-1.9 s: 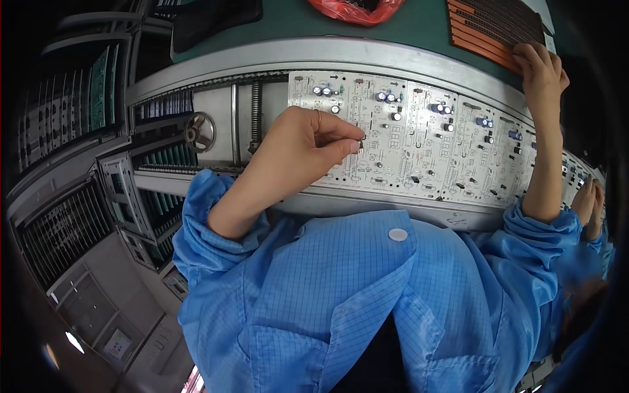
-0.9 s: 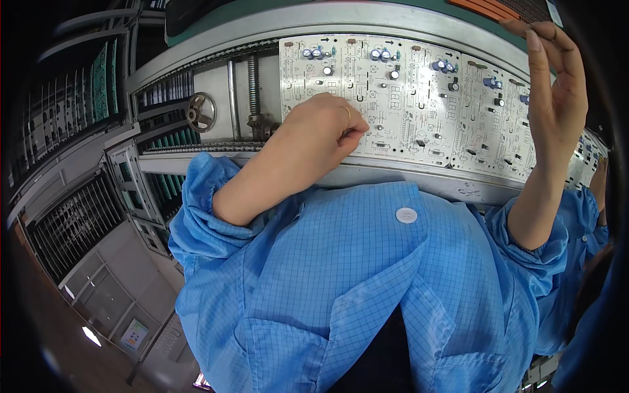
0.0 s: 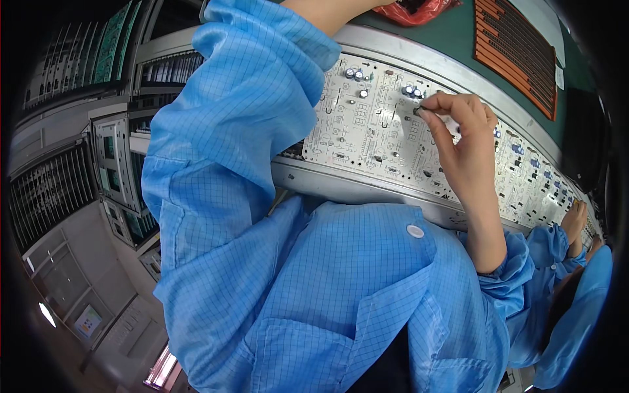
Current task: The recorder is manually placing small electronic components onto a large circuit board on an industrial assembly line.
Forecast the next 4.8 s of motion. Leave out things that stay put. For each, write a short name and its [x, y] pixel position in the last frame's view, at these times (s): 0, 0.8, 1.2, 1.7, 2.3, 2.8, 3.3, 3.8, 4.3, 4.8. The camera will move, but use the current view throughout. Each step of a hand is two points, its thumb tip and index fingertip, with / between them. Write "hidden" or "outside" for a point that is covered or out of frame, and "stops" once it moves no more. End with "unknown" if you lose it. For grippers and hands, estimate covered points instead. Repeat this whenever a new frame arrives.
small black component: hidden hidden [344, 56] [347, 62] [341, 65] [335, 121] hidden hidden hidden hidden
small black chip: [418, 110] [373, 87] [378, 92] [382, 91] [375, 90] hidden hidden hidden hidden hidden
left hand: outside [359, 14]/[357, 10] [338, 58]/[341, 51] [337, 62]/[346, 58] [333, 65]/[338, 61] [328, 118]/[331, 113] [327, 141]/[332, 135] [331, 139]/[335, 133] [321, 149]/[335, 141] [352, 263]/[376, 259]
right hand: [428, 118]/[431, 107] [381, 93]/[384, 84] [386, 97]/[387, 89] [392, 97]/[392, 89] [392, 102]/[384, 91] [447, 95]/[441, 77] [445, 107]/[438, 90] [444, 111]/[437, 94] [445, 111]/[440, 93] [449, 112]/[443, 95]

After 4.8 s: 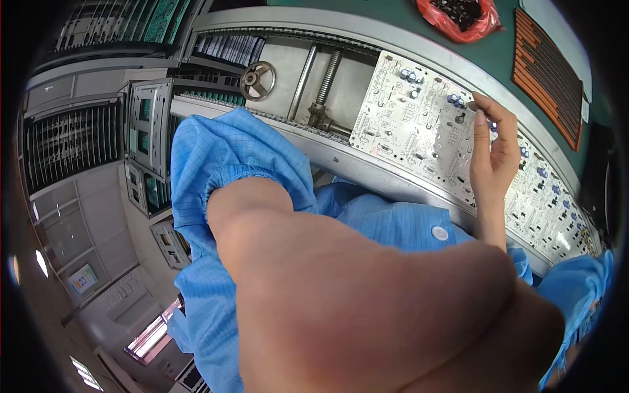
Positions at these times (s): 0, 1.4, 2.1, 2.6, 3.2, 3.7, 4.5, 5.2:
white circuit board with green underside: [163, 18] [173, 11] [174, 5] outside [352, 86] [383, 104] [400, 52] [327, 93]
left hand: [387, 219]/[412, 214] [182, 29]/[183, 29] [178, 24]/[177, 30] [194, 17]/[193, 22] [228, 48]/[231, 59] [325, 27]/[317, 42] [305, 31]/[342, 17] [248, 44]/[269, 50]
right hand: [480, 115]/[476, 98] [485, 116]/[479, 108] [469, 131]/[462, 118] [461, 147]/[451, 137] [514, 135]/[521, 93] [475, 140]/[478, 107] [530, 203]/[476, 113] [455, 140]/[441, 102]

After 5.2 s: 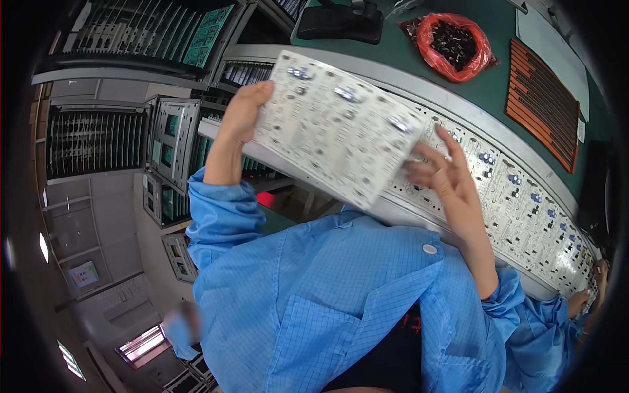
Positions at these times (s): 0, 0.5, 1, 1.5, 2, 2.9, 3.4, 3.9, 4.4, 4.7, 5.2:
white circuit board with green underside: [337, 128] [304, 118] [283, 121] [316, 113] stops
bunch of green disc components: hidden hidden hidden hidden hidden hidden [452, 176] [459, 196] [457, 199] [458, 203] [457, 196]
left hand: [271, 82]/[288, 88] [260, 86]/[271, 91] [251, 97]/[261, 99] [313, 91]/[326, 82] [478, 170]/[481, 176] [461, 136]/[484, 167] [446, 133]/[467, 152] [473, 182]/[482, 197] [475, 185]/[482, 200] [477, 192]/[483, 204] [473, 180]/[483, 182]
right hand: [436, 170]/[428, 138] [508, 154]/[499, 131] [578, 156]/[584, 141] [594, 171]/[600, 168] [593, 181]/[597, 177] [508, 152]/[499, 142] [451, 198]/[446, 175] [498, 152]/[496, 140] [489, 146]/[489, 135] [486, 145]/[486, 133] [474, 191]/[469, 167]

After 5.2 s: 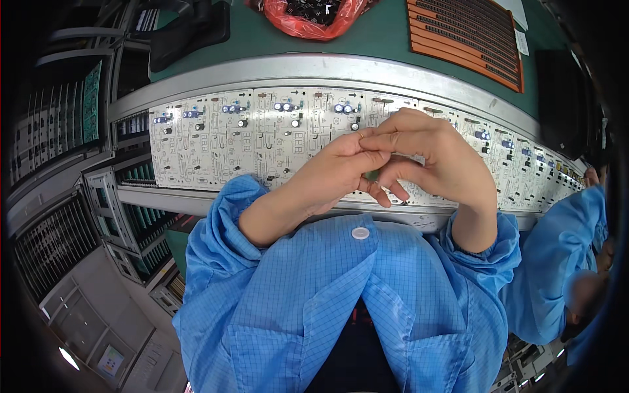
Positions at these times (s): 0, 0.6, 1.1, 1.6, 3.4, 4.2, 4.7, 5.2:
bunch of green disc components: [374, 176] [374, 188] [376, 197] [372, 171] [377, 188] [375, 179] [335, 129] [297, 42]
left hand: [388, 152]/[404, 145] [398, 174]/[412, 182] [403, 185]/[412, 201] [387, 143]/[408, 161] [406, 172]/[406, 206] [399, 162]/[406, 195] [279, 85]/[347, 69] [328, 100]/[371, 104]
right hand: [391, 168]/[373, 144] [381, 105]/[375, 91] [342, 87]/[336, 77] [341, 88]/[335, 78] [282, 81]/[276, 73] [275, 82]/[273, 73] [358, 137]/[340, 117] [310, 58]/[298, 46]

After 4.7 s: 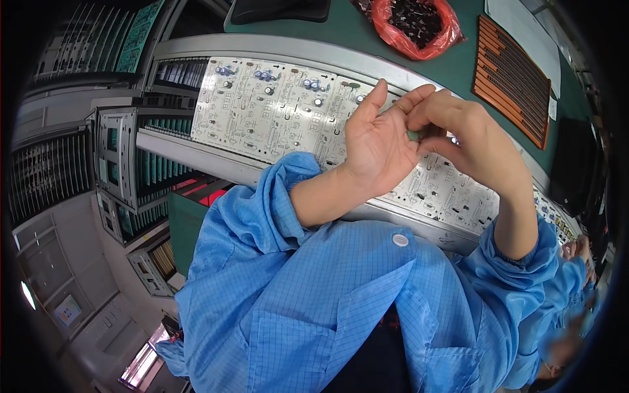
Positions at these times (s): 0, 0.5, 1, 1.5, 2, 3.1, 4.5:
bunch of green disc components: [414, 135] [408, 52] [306, 66] hidden hidden hidden hidden
left hand: [377, 80]/[435, 90] [417, 108]/[447, 124] [437, 235]/[426, 236] [441, 239]/[431, 238] [402, 221]/[404, 220] [407, 224]/[414, 230] [411, 198]/[423, 201]
right hand: [430, 146]/[424, 126] [415, 70]/[405, 56] [314, 62]/[310, 54] [316, 61]/[310, 59] [284, 84]/[282, 79] [560, 149]/[560, 150] [586, 146]/[587, 146]

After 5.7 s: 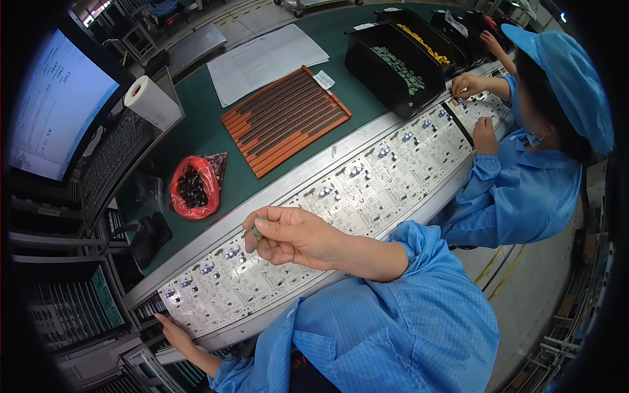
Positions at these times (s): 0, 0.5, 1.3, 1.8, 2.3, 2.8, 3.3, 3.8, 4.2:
white circuit board: [275, 263] [285, 253] [298, 238] stops
bunch of green disc components: [259, 227] [267, 222] [209, 242] [187, 263] [187, 264] [177, 266] [167, 269] [168, 281] [166, 283]
left hand: [156, 311]/[173, 316] [161, 308]/[177, 310] [366, 273]/[382, 281] unknown
right hand: [261, 218]/[249, 227] [258, 223]/[246, 229] [209, 246]/[213, 237] [186, 262]/[186, 254] [186, 262]/[187, 254] [175, 255]/[175, 251] [166, 266]/[170, 262] [165, 276]/[167, 270] [164, 279]/[165, 273]

